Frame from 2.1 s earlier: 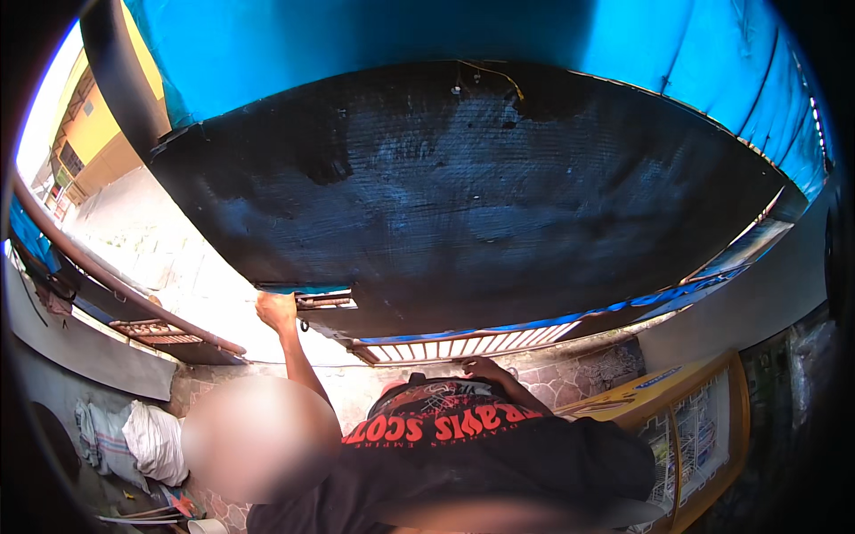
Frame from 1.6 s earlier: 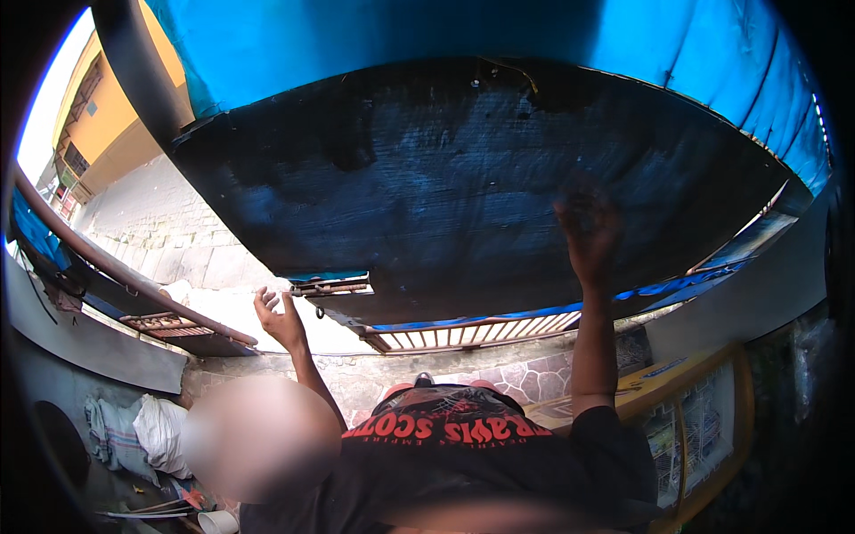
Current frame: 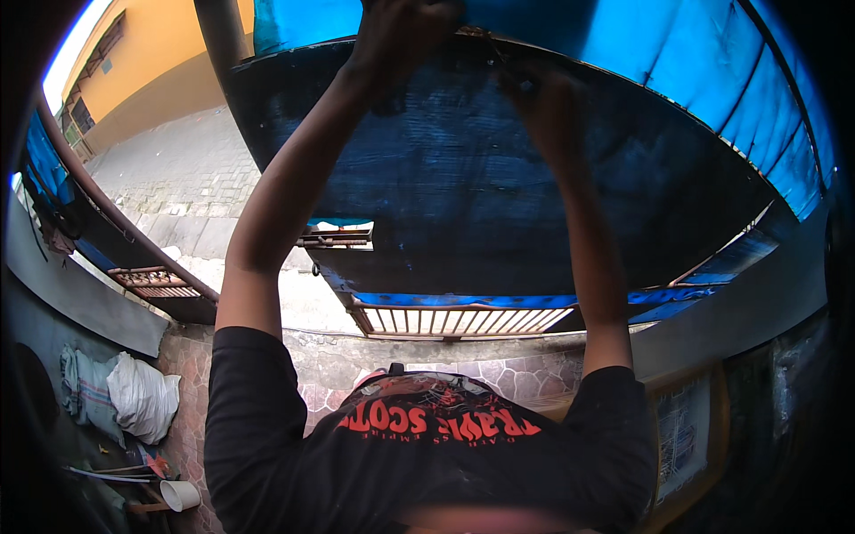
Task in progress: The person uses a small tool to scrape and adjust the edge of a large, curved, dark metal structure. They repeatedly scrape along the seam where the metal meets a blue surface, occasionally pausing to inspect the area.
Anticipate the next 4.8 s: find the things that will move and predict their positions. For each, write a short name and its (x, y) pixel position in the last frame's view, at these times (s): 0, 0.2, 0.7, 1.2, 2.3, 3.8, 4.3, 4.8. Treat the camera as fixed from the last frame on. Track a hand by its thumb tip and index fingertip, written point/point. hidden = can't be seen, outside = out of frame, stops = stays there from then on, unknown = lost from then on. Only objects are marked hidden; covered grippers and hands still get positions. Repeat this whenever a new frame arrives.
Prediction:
thin yellow tie wire: (489, 43) (500, 48) (508, 55) (516, 50) (522, 63) hidden hidden hidden
left hand: (452, 24)/(450, 21) (454, 21)/(453, 22) (455, 22)/(458, 23) (499, 79)/(493, 64) (489, 64)/(486, 52) unknown
right hand: (498, 76)/(513, 67) (496, 74)/(504, 67) (498, 79)/(504, 72) (515, 53)/(518, 44) (534, 66)/(543, 59) unknown

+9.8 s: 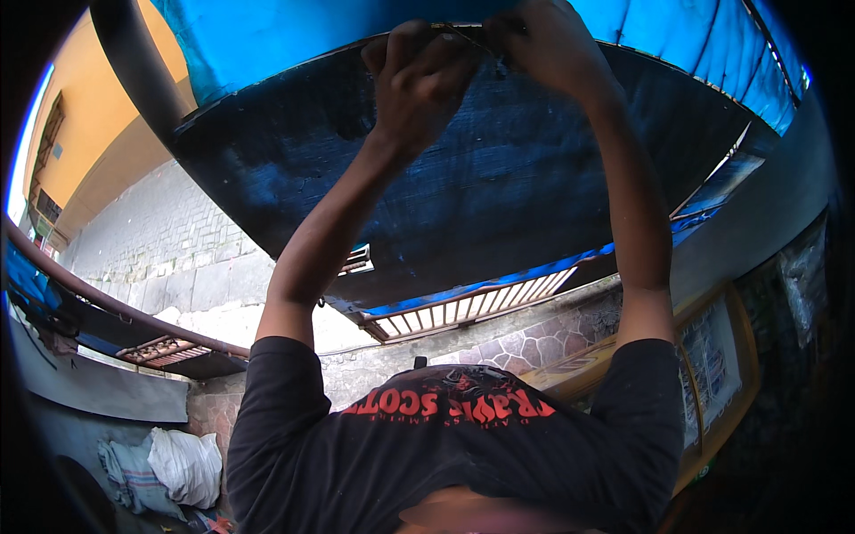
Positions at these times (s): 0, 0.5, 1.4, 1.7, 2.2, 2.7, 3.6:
thin yellow tie wire: (473, 40) (478, 44) (493, 40) hidden hidden hidden (462, 32)
left hand: (468, 56)/(476, 51) (460, 55)/(460, 40) (471, 25)/(475, 14) (457, 41)/(465, 35) (464, 24)/(471, 11) (465, 18)/(462, 20) (449, 48)/(462, 42)
right hand: (485, 23)/(498, 20) (489, 37)/(507, 36) (510, 36)/(518, 41) (489, 5)/(497, 14) (503, 29)/(512, 35) (478, 37)/(495, 34) (471, 40)/(481, 32)

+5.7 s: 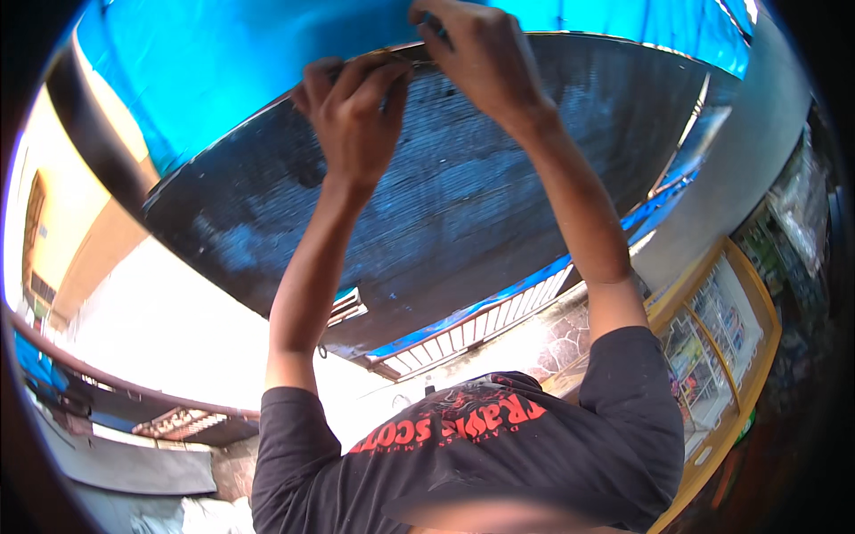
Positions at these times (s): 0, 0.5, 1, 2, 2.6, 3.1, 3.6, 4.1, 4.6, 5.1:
thin yellow tie wire: (405, 56) (412, 42) (405, 61) (425, 62) (425, 56) (424, 51) hidden hidden hidden hidden
left hand: (400, 75)/(399, 67) (416, 88)/(421, 81) (391, 76)/(392, 58) (410, 67)/(421, 55) (419, 62)/(420, 53) (386, 67)/(388, 49) (413, 85)/(405, 70) (482, 379)/(481, 390) (457, 438)/(461, 424) outside
right hand: (422, 26)/(422, 15) (411, 42)/(425, 24) (412, 80)/(427, 69) (447, 59)/(454, 48) (459, 54)/(463, 46) (460, 29)/(465, 25) unknown

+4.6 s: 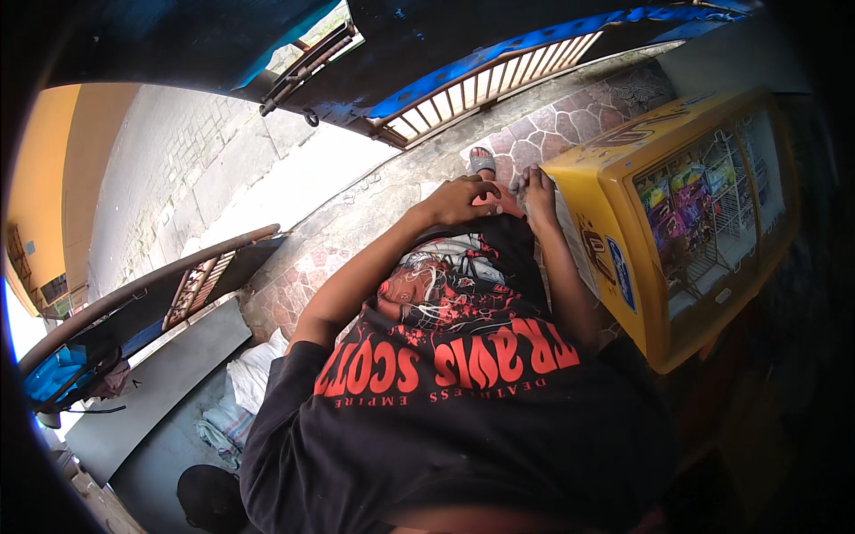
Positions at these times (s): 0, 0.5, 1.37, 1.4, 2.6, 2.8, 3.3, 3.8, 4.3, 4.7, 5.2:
large black panel: (414, 29) (414, 29) (414, 29) (414, 29) outside outside outside outside outside outside outside
left hand: (494, 211)/(496, 194) (251, 533)/(261, 507) outside outside/(250, 533) (355, 24)/(330, 17) (361, 41)/(334, 19) (366, 17)/(355, 14) (285, 68)/(242, 82) (289, 91)/(266, 75) (282, 93)/(277, 74) (275, 90)/(269, 86)
right hand: (530, 168)/(523, 179) (520, 229)/(517, 214) (490, 236)/(479, 220) (495, 236)/(484, 220) (489, 57)/(485, 55) (482, 51)/(475, 60) (427, 6)/(410, 17) outside/(392, 1) outside outside outside

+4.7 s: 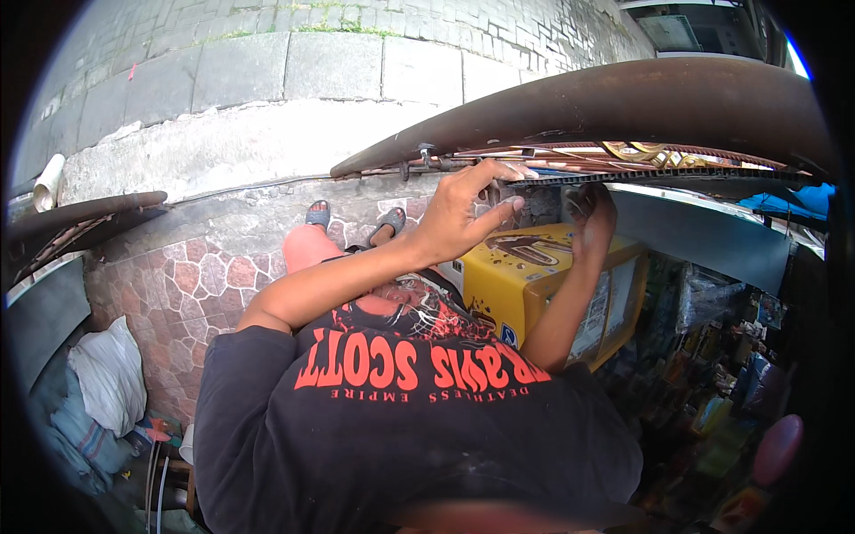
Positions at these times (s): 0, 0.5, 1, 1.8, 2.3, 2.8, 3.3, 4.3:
large black panel: (675, 183) (649, 147) (609, 121) (647, 115) (695, 186) stops
left hand: (517, 207)/(515, 179) (490, 179)/(480, 162) (480, 156)/(476, 138) (548, 172)/(532, 179) (733, 170)/(748, 174) (749, 162)/(759, 165) (751, 168)/(757, 171) (750, 163)/(755, 163)
right hand: (600, 186)/(589, 183) (581, 178)/(575, 176) (566, 178)/(550, 171) (629, 183)/(625, 176) (750, 186)/(758, 185) (751, 171)/(754, 166) stops

